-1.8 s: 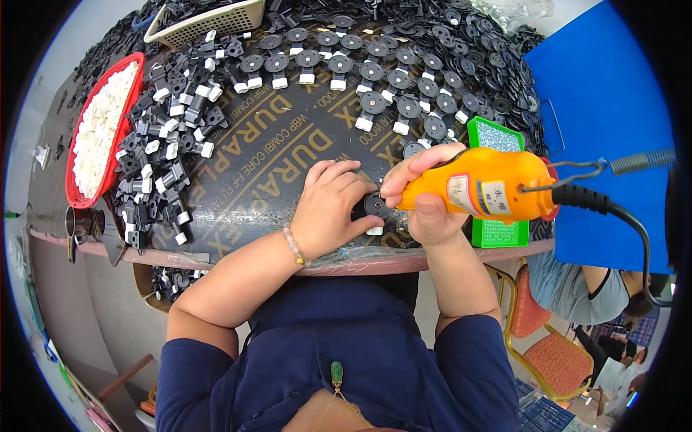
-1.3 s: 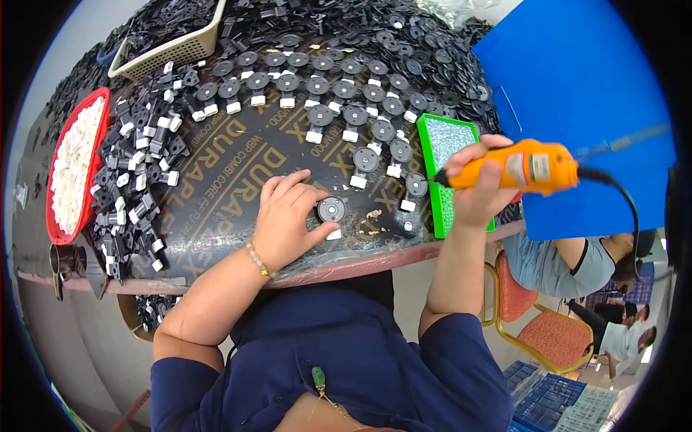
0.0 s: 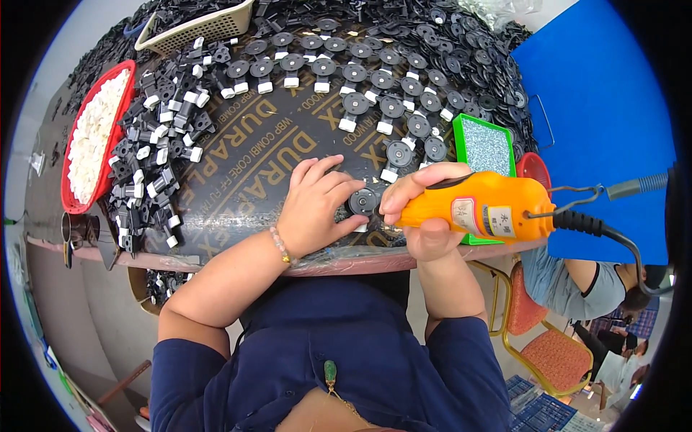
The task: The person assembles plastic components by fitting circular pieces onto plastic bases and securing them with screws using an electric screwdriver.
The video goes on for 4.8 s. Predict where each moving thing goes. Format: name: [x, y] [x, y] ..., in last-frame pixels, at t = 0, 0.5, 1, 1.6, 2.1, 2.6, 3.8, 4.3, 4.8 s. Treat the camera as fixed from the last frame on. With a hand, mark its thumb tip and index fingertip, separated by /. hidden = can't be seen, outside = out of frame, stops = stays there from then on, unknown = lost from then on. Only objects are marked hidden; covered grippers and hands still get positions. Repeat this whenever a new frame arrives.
orange electric screwdriver: [478, 206] [458, 205] [565, 235] [551, 194] [548, 190] [541, 212] [559, 176] [550, 182] [559, 222]
black disc assembly with white tab: [363, 202] [362, 202] [237, 172] [228, 173] stops
black disc assembly with white tab: [356, 104] [356, 104] [356, 104] [350, 144] [354, 190] [354, 191] [358, 198] stops
left hand: [359, 219]/[362, 186] [360, 219]/[362, 187] [255, 172]/[242, 138] [338, 148]/[346, 128] [341, 204]/[345, 168] [349, 209]/[350, 179] [350, 214]/[353, 185] [347, 213]/[350, 184] [356, 216]/[365, 184]
right hand: [437, 232]/[422, 173] [396, 221]/[400, 175] [570, 244]/[561, 200] [539, 182]/[537, 167] [536, 179]/[535, 166] [530, 221]/[513, 160] [543, 160]/[540, 152] [538, 166]/[535, 160] [556, 232]/[541, 174]

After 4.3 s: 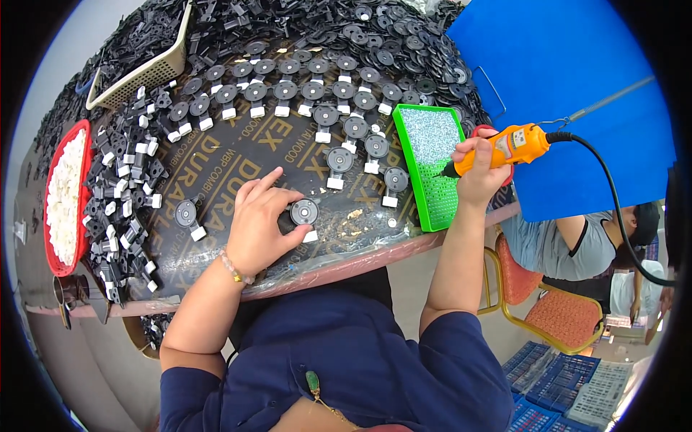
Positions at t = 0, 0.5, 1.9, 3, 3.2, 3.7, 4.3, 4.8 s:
orange electric screwdriver: [503, 150] [507, 191] [375, 155] [525, 177] [480, 201] [397, 197] [477, 181] [492, 205]
black disc assembly with white tab: [304, 212] [307, 213] [309, 213] [311, 211] [311, 211] [312, 212] [224, 218] [212, 221]
left hand: [303, 228]/[299, 200] [311, 229]/[312, 197] [315, 229]/[307, 199] [313, 228]/[307, 196] [314, 228]/[309, 197] [315, 228]/[311, 197] [235, 225]/[219, 194] [185, 122]/[183, 111]
right hand: [485, 137]/[482, 132] [504, 203]/[479, 146] [319, 188]/[322, 150] [518, 169]/[505, 142] [481, 230]/[444, 157] [354, 225]/[342, 177] [487, 210]/[449, 147] [489, 222]/[472, 169]

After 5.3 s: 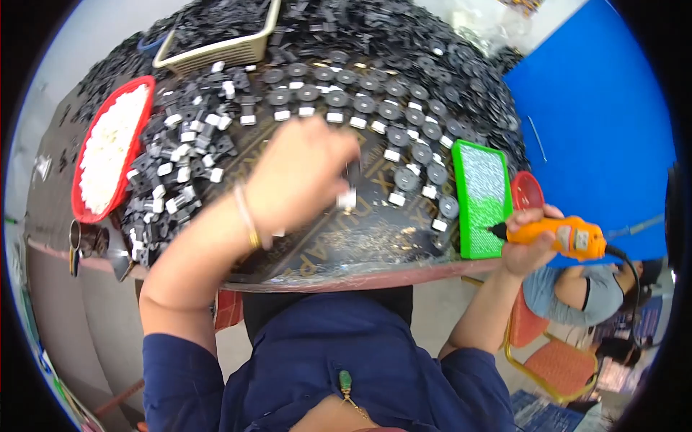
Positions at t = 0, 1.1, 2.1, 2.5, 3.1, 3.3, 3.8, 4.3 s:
orange electric screwdriver: [555, 235] [544, 202] [465, 187] [452, 182] [539, 195] [536, 193] [552, 219] [464, 188]
black disc assembly with white tab: [348, 173] [363, 214] [365, 214] [365, 213] [368, 214] stops
left hand: [336, 179]/[339, 156] [358, 230]/[361, 203] [363, 231]/[364, 203] [363, 230]/[364, 205] [362, 231]/[367, 203] [361, 231]/[367, 202] [365, 234]/[368, 205] [368, 236]/[372, 206]
right hand: [551, 235]/[547, 205] [537, 194]/[535, 183] [444, 203]/[426, 161] [415, 196]/[407, 161] [532, 186]/[526, 175] [529, 186]/[522, 173] [553, 229]/[538, 183] [439, 209]/[420, 164]

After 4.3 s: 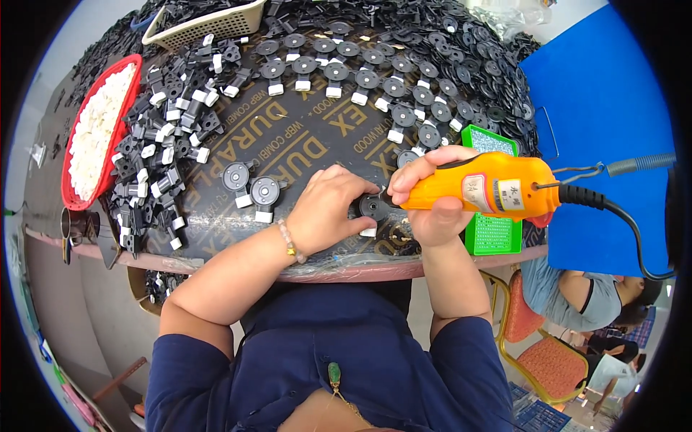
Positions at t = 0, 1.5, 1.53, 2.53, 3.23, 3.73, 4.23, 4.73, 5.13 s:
orange electric screwdriver: [481, 186] [556, 203] [559, 207] [472, 222] [557, 245] [571, 223] [556, 206] [562, 238] [490, 193]
black disc assembly with white tab: [372, 205] [372, 206] [372, 206] [374, 206] [259, 197] stops
black disc assembly with white tab: [272, 70] [272, 70] [272, 70] [272, 70] [273, 69] [276, 95] [358, 216] [369, 208] [372, 208]
right hand: [452, 208]/[431, 151] [548, 193]/[544, 177] [554, 198]/[548, 180] [426, 244]/[417, 187] [565, 264]/[553, 205] [566, 218]/[563, 195] [546, 195]/[544, 180] [565, 257]/[551, 193] [464, 216]/[441, 152]

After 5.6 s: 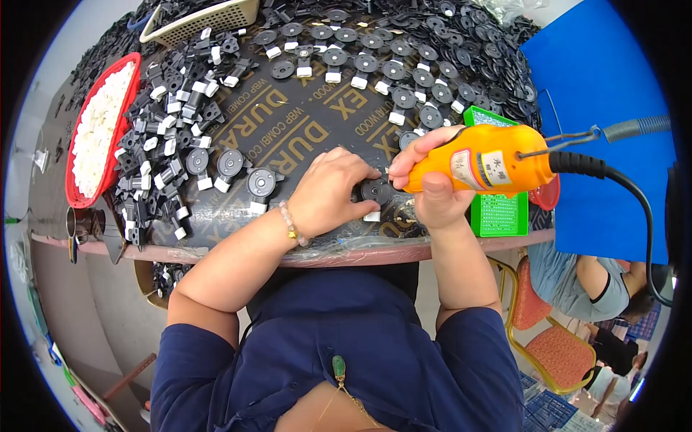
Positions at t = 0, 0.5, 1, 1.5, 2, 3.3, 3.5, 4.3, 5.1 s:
orange electric screwdriver: [476, 161] [566, 173] [553, 178] [555, 179] [511, 189] [555, 176] [554, 173] [569, 221] [517, 207]
right hand: [437, 183]/[422, 139] [558, 171]/[547, 148] [548, 172]/[540, 154] [551, 172]/[544, 155] [484, 220]/[457, 143] [548, 166]/[542, 151] [543, 163]/[539, 150] [570, 241]/[557, 174] [512, 246]/[483, 161]

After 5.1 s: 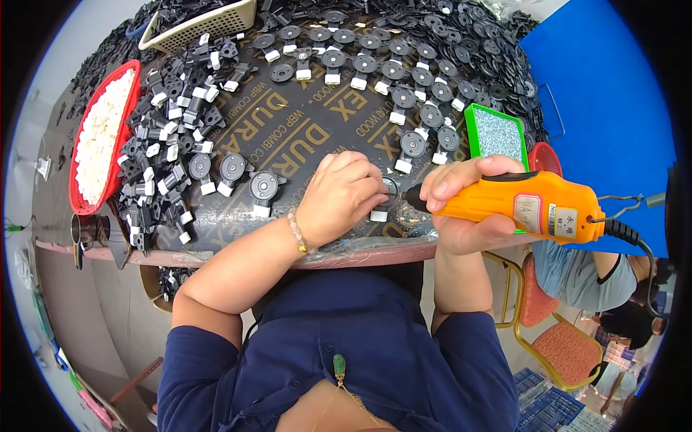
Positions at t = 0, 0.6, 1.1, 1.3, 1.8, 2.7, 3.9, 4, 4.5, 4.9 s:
orange electric screwdriver: [519, 204] [495, 187] [481, 181] [548, 215] [545, 213] [565, 181] [487, 183] [478, 181] [536, 186] [559, 163]
black disc assembly with white tab: [383, 191] [383, 193] [371, 203] [302, 190] [288, 186] stops
black disc assembly with white tab: [263, 41] [263, 41] [263, 41] [263, 41] [265, 41] [368, 194] [377, 200] stops
left hand: [379, 203]/[381, 194] [378, 212]/[387, 176] [374, 214]/[378, 184] [308, 196]/[311, 163] [274, 51]/[266, 43] [361, 213]/[374, 179] [375, 217]/[376, 185] [375, 218]/[376, 184] [375, 216]/[374, 185] [377, 213]/[376, 179]
right hand: [514, 245]/[484, 158] [480, 213]/[451, 155] [474, 215]/[437, 154] [554, 252]/[522, 174] [545, 236]/[525, 174] [556, 171]/[550, 157] [452, 207]/[431, 147] [432, 210]/[419, 153] [521, 201]/[495, 142] [550, 152]/[544, 140]

